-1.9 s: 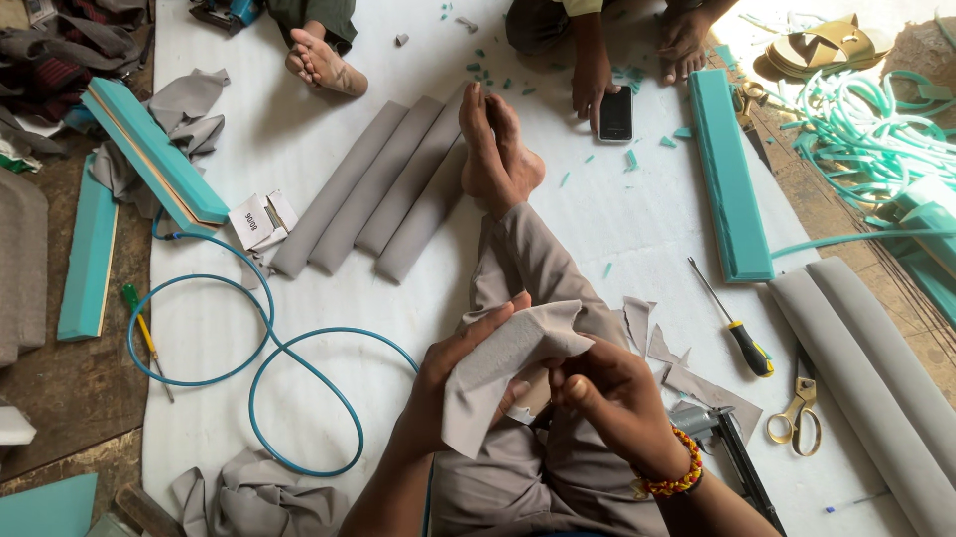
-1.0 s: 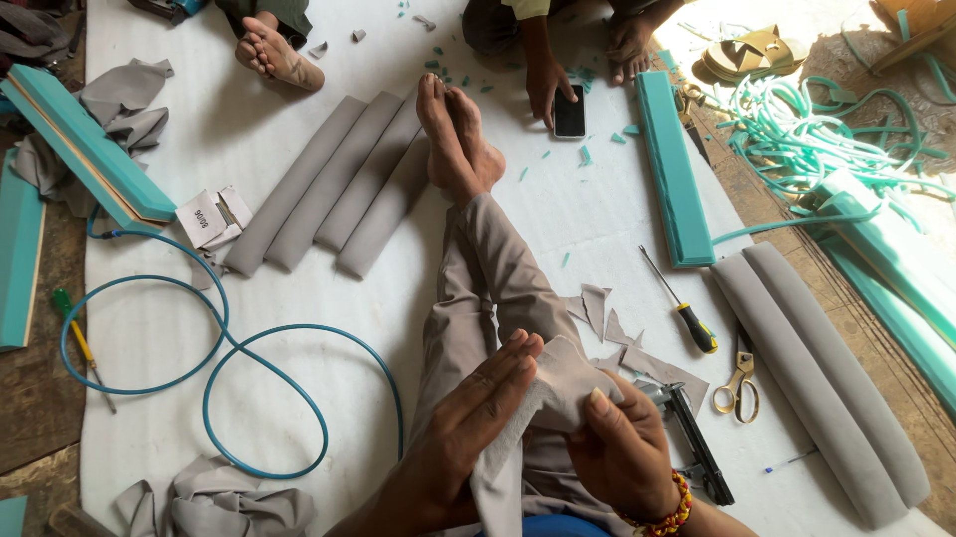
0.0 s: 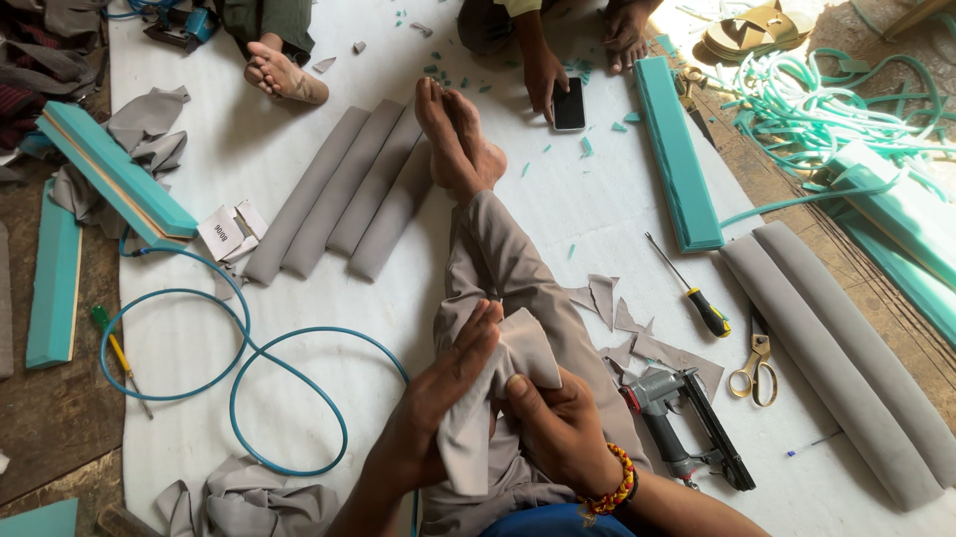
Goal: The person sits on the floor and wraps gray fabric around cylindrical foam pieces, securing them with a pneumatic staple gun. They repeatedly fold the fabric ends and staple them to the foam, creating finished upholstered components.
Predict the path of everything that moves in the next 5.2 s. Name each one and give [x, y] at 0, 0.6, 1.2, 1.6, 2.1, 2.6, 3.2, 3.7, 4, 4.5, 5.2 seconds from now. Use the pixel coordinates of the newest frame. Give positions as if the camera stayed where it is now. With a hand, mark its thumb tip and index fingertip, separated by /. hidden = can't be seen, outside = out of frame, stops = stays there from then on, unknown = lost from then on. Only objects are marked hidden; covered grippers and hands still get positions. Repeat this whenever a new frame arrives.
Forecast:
gray fabric-wrapped foam board: [500, 385] [490, 370] [484, 372] [476, 373] [460, 377] [470, 358] [477, 355] [522, 343] [477, 357] [494, 349] [488, 346]
gray and red pneumatic staple gun: [684, 421] [684, 421] [684, 421] [684, 421] [684, 421] [684, 421] [684, 421] [682, 406] [691, 371] [623, 375] [619, 349]
left hand: [496, 411]/[501, 325] [496, 380]/[491, 309] [495, 380]/[480, 307] [486, 378]/[473, 311] [482, 374]/[470, 315] [469, 365]/[420, 329] [457, 342]/[391, 332] [577, 293]/[510, 259] [555, 295]/[496, 264] [504, 325]/[447, 303] [506, 321]/[443, 297]
right hand: [522, 384]/[502, 381] [540, 354]/[548, 344] [508, 360]/[518, 338] [500, 371]/[502, 373] [486, 370]/[483, 385] [472, 369]/[474, 375] [603, 367]/[603, 358] [657, 430]/[670, 413] [701, 408]/[700, 380] [613, 430]/[606, 417] [613, 411]/[611, 389]

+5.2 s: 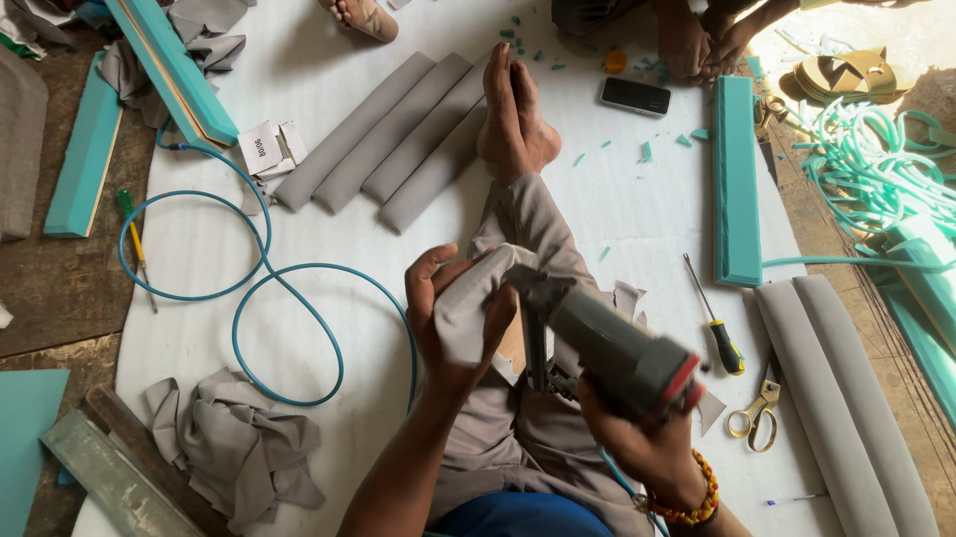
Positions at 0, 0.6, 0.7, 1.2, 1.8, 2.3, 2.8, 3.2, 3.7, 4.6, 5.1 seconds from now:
gray fabric-wrapped foam board: [485, 310] [487, 313] [492, 317] [549, 314] [547, 313] [554, 323] [535, 311] [529, 311] [520, 308] [524, 321] [512, 319]
gray and red pneumatic staple gun: [605, 346] [597, 353] [648, 347] [667, 433] [668, 420] [670, 407] stops
left hand: [509, 291]/[455, 252] [513, 299]/[462, 255] [508, 290]/[441, 246] [567, 337]/[530, 263] [571, 346]/[527, 272] [548, 340]/[538, 279] [535, 338]/[550, 307] [536, 335]/[542, 320] [543, 341]/[539, 327] [535, 346]/[540, 326] [523, 334]/[487, 278]
right hand: [585, 405]/[588, 384] [593, 405]/[604, 380] [625, 394]/[642, 370] [633, 438]/[654, 424] [546, 359]/[566, 327] [561, 355]/[583, 335] [569, 349]/[573, 348] [568, 353]/[560, 345] [535, 366]/[560, 343] [538, 327]/[541, 317] [519, 324]/[526, 316]

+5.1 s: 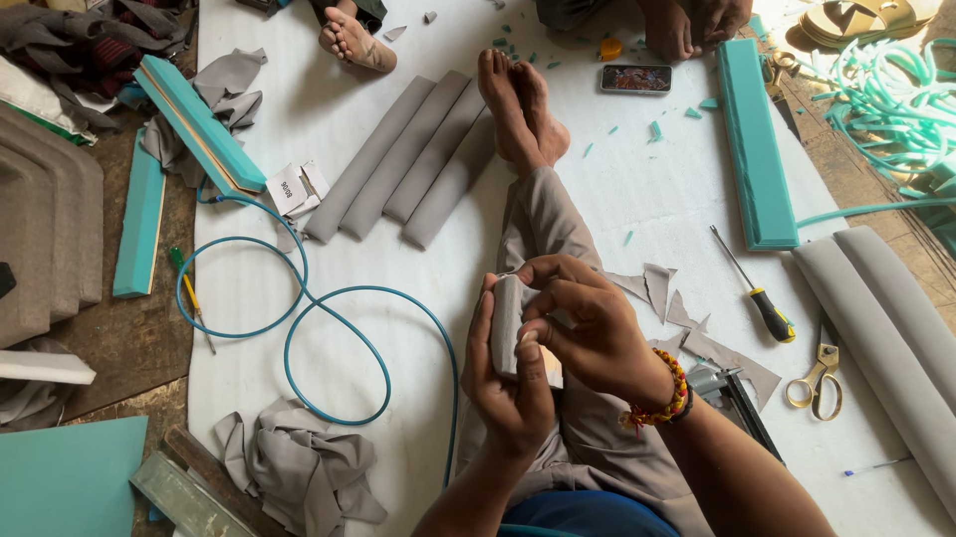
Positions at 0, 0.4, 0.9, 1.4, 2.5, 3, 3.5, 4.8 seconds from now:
gray fabric-wrapped foam board: [515, 331] [513, 328] [515, 318] [502, 312] [489, 329] [489, 324] [489, 322] [524, 315]
gray and red pneumatic staple gun: [729, 406] [729, 406] [718, 418] [738, 406] [608, 359] [671, 330] [606, 352] [716, 422]
left hand: [527, 346]/[486, 292] [520, 338]/[490, 292] [519, 329]/[495, 291] [510, 314]/[484, 279] [483, 313]/[459, 284] [484, 308]/[467, 292] [495, 313]/[469, 289] [557, 379]/[496, 294]
right hand: [523, 335]/[530, 326] [541, 320]/[539, 321] [681, 423]/[712, 415] [711, 409]/[727, 402] [635, 403]/[633, 343] [645, 389]/[647, 362] [622, 415]/[613, 383] [619, 344]/[615, 343]

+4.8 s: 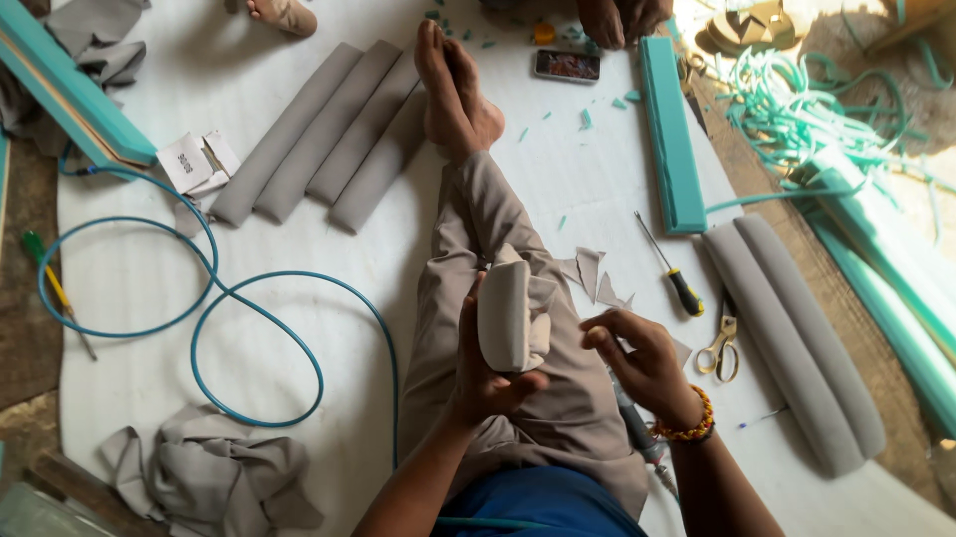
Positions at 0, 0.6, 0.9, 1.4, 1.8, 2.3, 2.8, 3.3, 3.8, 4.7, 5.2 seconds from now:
gray fabric-wrapped foam board: [509, 316] [481, 335] [419, 357] [387, 396] [381, 347] [389, 284] [291, 320] [497, 270] [602, 305] [481, 320] [484, 275]
left hand: [545, 379]/[480, 295] [499, 350]/[440, 288] [403, 372]/[347, 328] [331, 346]/[308, 300] [300, 336]/[314, 287] [283, 231]/[330, 209] [168, 256]/[191, 227] [307, 410]/[320, 384] [511, 480]/[510, 429] [399, 277]/[443, 254] [411, 254]/[470, 224]
right hand: [594, 340]/[590, 339] [516, 370]/[506, 301] [494, 371]/[489, 318] [500, 378]/[490, 327] [491, 366]/[507, 340] [487, 359]/[489, 313] [488, 350]/[487, 303] [645, 197]/[667, 143] [704, 138]/[701, 103] [458, 260]/[453, 180] [551, 227]/[543, 221]

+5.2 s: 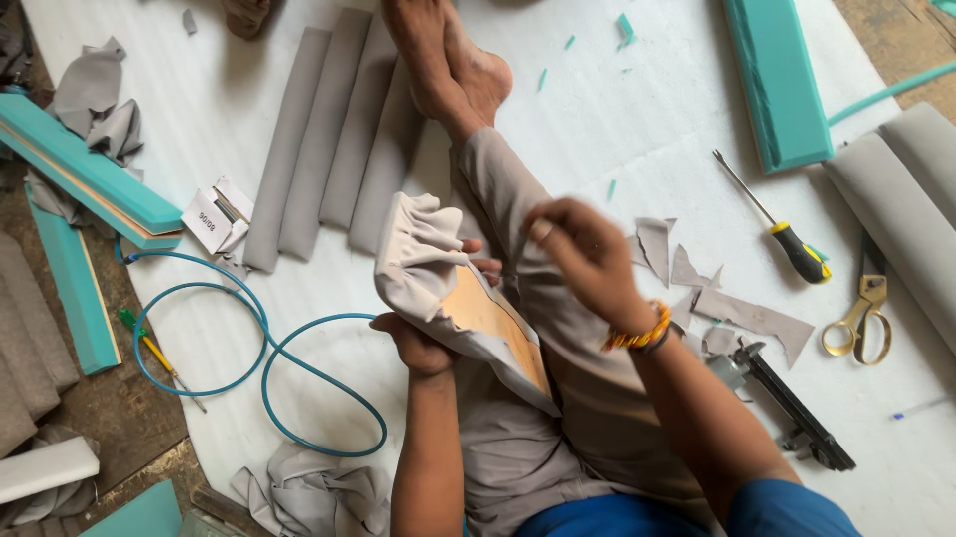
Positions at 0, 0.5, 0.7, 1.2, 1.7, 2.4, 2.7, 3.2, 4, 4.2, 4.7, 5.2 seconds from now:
gray fabric-wrapped foam board: [466, 310] [456, 321] [452, 324] [460, 359] [472, 374] [472, 368] [471, 363] [478, 357] [471, 342] [471, 341] [467, 316] [472, 309]
left hand: [363, 326]/[442, 238] [354, 310]/[381, 220] [363, 310]/[369, 216] [388, 280]/[441, 255] [407, 281]/[448, 253] [377, 293]/[437, 270] [405, 288]/[431, 273] [425, 286]/[432, 261] [428, 294]/[398, 242] [423, 306]/[374, 232] [434, 309]/[382, 253] [462, 285]/[405, 262]
right hand: [540, 229]/[530, 220] [469, 300]/[456, 294] [473, 282]/[465, 298] [466, 297]/[460, 303] [449, 304]/[444, 299] [469, 261]/[466, 272] [473, 269]/[471, 277] [433, 281]/[440, 293] [436, 254]/[439, 260] [437, 257]/[444, 260] [424, 232]/[430, 230] [422, 220]/[434, 226]

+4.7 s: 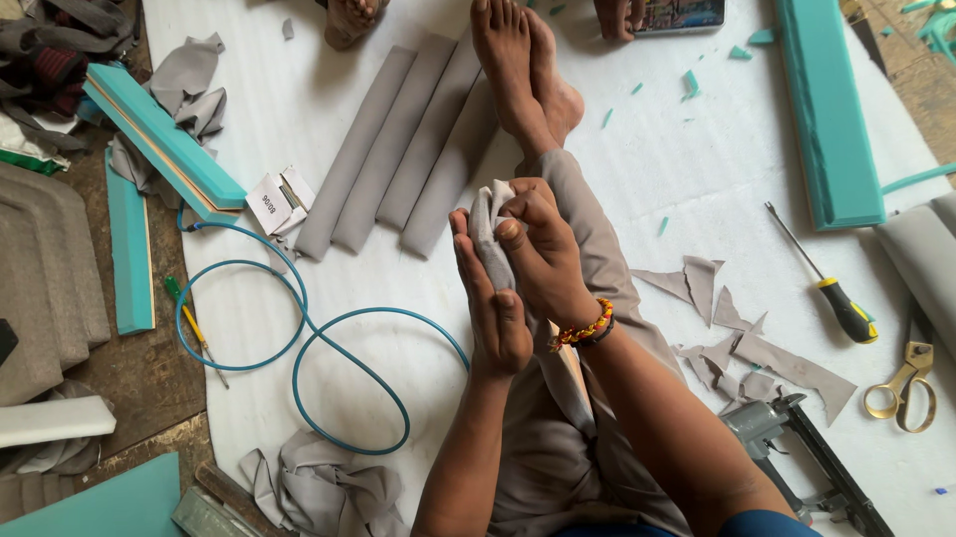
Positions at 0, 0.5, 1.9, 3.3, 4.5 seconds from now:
gray and red pneumatic staple gun: [799, 455] [799, 455] [796, 491] [507, 199] [818, 403]
left hand: [501, 294]/[461, 235] [529, 277]/[488, 243] [508, 242]/[468, 209] [518, 243]/[497, 215] [493, 273]/[487, 227]
right hand: [502, 222]/[505, 223] [500, 211]/[508, 220] [770, 493]/[812, 481] [582, 210]/[548, 172] [794, 438]/[804, 409]

